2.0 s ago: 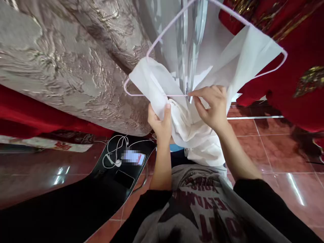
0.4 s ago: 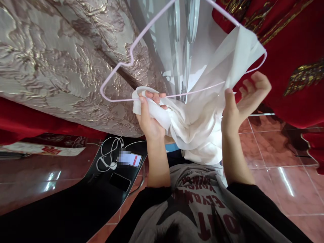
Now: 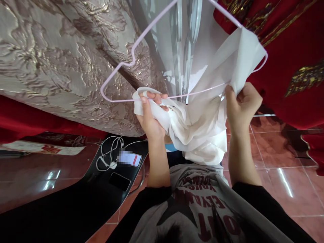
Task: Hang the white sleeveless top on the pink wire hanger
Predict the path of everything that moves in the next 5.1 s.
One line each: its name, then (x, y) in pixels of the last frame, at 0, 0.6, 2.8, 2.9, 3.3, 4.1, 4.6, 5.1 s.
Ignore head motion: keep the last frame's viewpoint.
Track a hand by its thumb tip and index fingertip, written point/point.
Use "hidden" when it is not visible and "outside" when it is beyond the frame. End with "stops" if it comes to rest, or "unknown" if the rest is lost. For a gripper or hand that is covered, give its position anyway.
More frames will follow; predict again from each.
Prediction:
white sleeveless top: (197, 125) (203, 124) (203, 122) (203, 122) (192, 122) (190, 124) (187, 126) (187, 127)
pink wire hanger: (186, 54) (183, 53) (190, 44) (190, 44) (187, 46) (195, 50) (187, 54) (188, 54)
left hand: (142, 92)/(152, 98) (144, 93)/(151, 100) (139, 55)/(137, 73) (142, 57)/(138, 73) (137, 59)/(134, 74) (151, 110)/(148, 108) (166, 108)/(161, 102) (163, 105)/(156, 99)
right hand: (230, 87)/(227, 95) outside/(279, 46) (283, 45)/(269, 63) unknown

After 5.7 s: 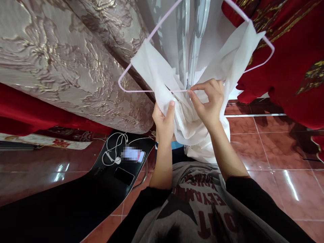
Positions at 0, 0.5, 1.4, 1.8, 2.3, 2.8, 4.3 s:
white sleeveless top: (191, 124) (192, 123) (197, 122) (199, 121) (206, 122) (200, 122) (192, 122)
pink wire hanger: (195, 50) (198, 48) (191, 47) (192, 47) (193, 45) (199, 45) (198, 43)
left hand: (173, 102)/(170, 96) (138, 78)/(139, 76) (150, 90)/(157, 97) (150, 91)/(157, 97) (150, 90)/(157, 98) (156, 91)/(162, 96) unknown
right hand: (190, 91)/(191, 92) (192, 91)/(193, 93) (218, 95)/(221, 82) (232, 65)/(232, 75) unknown

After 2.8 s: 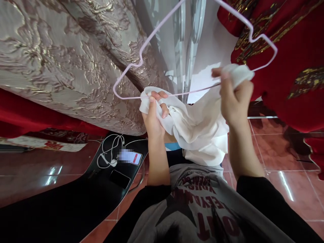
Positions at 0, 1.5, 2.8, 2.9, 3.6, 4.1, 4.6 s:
white sleeveless top: (196, 125) (188, 125) (195, 122) (193, 122) (192, 124) (191, 127) (189, 126)
pink wire hanger: (195, 51) (194, 49) (193, 45) (190, 46) (195, 51) (189, 55) (190, 51)
right hand: (228, 73)/(212, 76) (206, 91)/(203, 96) (267, 36)/(261, 9) unknown

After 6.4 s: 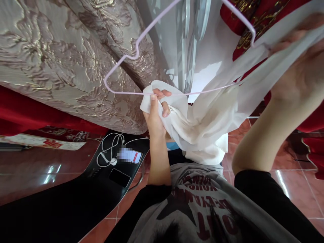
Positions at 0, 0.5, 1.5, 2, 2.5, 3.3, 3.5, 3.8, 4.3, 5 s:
white sleeveless top: (204, 124) (201, 125) (192, 124) (185, 124) (189, 125) (199, 123) (193, 123) (191, 122) (190, 124) (193, 123)
pink wire hanger: (191, 49) (192, 49) (193, 50) (200, 48) (210, 45) (200, 42) (196, 42) (193, 41) (192, 48) (194, 49)
left hand: (153, 92)/(160, 97) (155, 92)/(162, 96) (158, 94)/(164, 95) (84, 68)/(106, 66) (132, 59)/(134, 72) (142, 54)/(125, 77) (140, 53)/(125, 74) (139, 48)/(133, 61) (161, 104)/(155, 98) (168, 93)/(168, 96)

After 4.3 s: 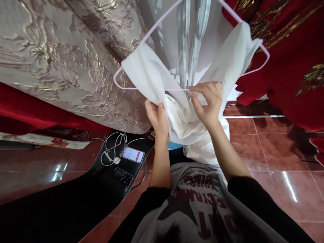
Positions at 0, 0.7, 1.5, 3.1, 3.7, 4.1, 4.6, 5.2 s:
white sleeveless top: (191, 124) (194, 122) (194, 124) (205, 122) (199, 124) (192, 122) (192, 120) (204, 121)
pink wire hanger: (192, 47) (194, 48) (185, 48) (192, 45) (203, 46) (213, 45) (208, 42) (201, 41)
left hand: (163, 103)/(156, 97) (169, 92)/(169, 96) (146, 97)/(152, 90) (159, 91)/(165, 95) (170, 90)/(174, 94) (127, 97)/(137, 90) (150, 57)/(149, 76) (146, 60)/(135, 81)
right hand: (192, 94)/(188, 91) (193, 91)/(190, 93) (192, 94)/(184, 91) outside/(305, 3) (219, 79)/(209, 87) (212, 83)/(210, 90) (211, 88)/(207, 94) (282, 61)/(279, 55)

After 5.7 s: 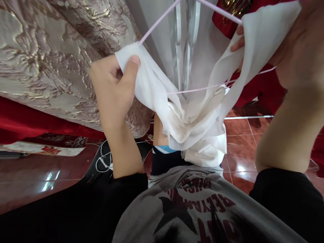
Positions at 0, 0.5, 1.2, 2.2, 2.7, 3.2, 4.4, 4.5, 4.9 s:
white sleeveless top: (191, 124) (189, 125) (187, 130) (188, 132) (186, 130) (191, 127) (193, 125) (195, 125) (197, 124)
pink wire hanger: (190, 51) (190, 53) (187, 55) (186, 58) (185, 57) (180, 57) (181, 55) (182, 55) (186, 53)
left hand: (144, 64)/(124, 84) (138, 40)/(119, 77) (161, 106)/(141, 101) (148, 100)/(149, 105) (118, 102)/(118, 96) (153, 95)/(158, 101) (154, 93)/(161, 101) (155, 94)/(162, 101) (159, 94)/(163, 101)
right hand: (288, 1)/(249, 43) (206, 78)/(196, 78) (186, 99)/(178, 98) (184, 98)/(184, 100) (183, 98)/(183, 99) unknown

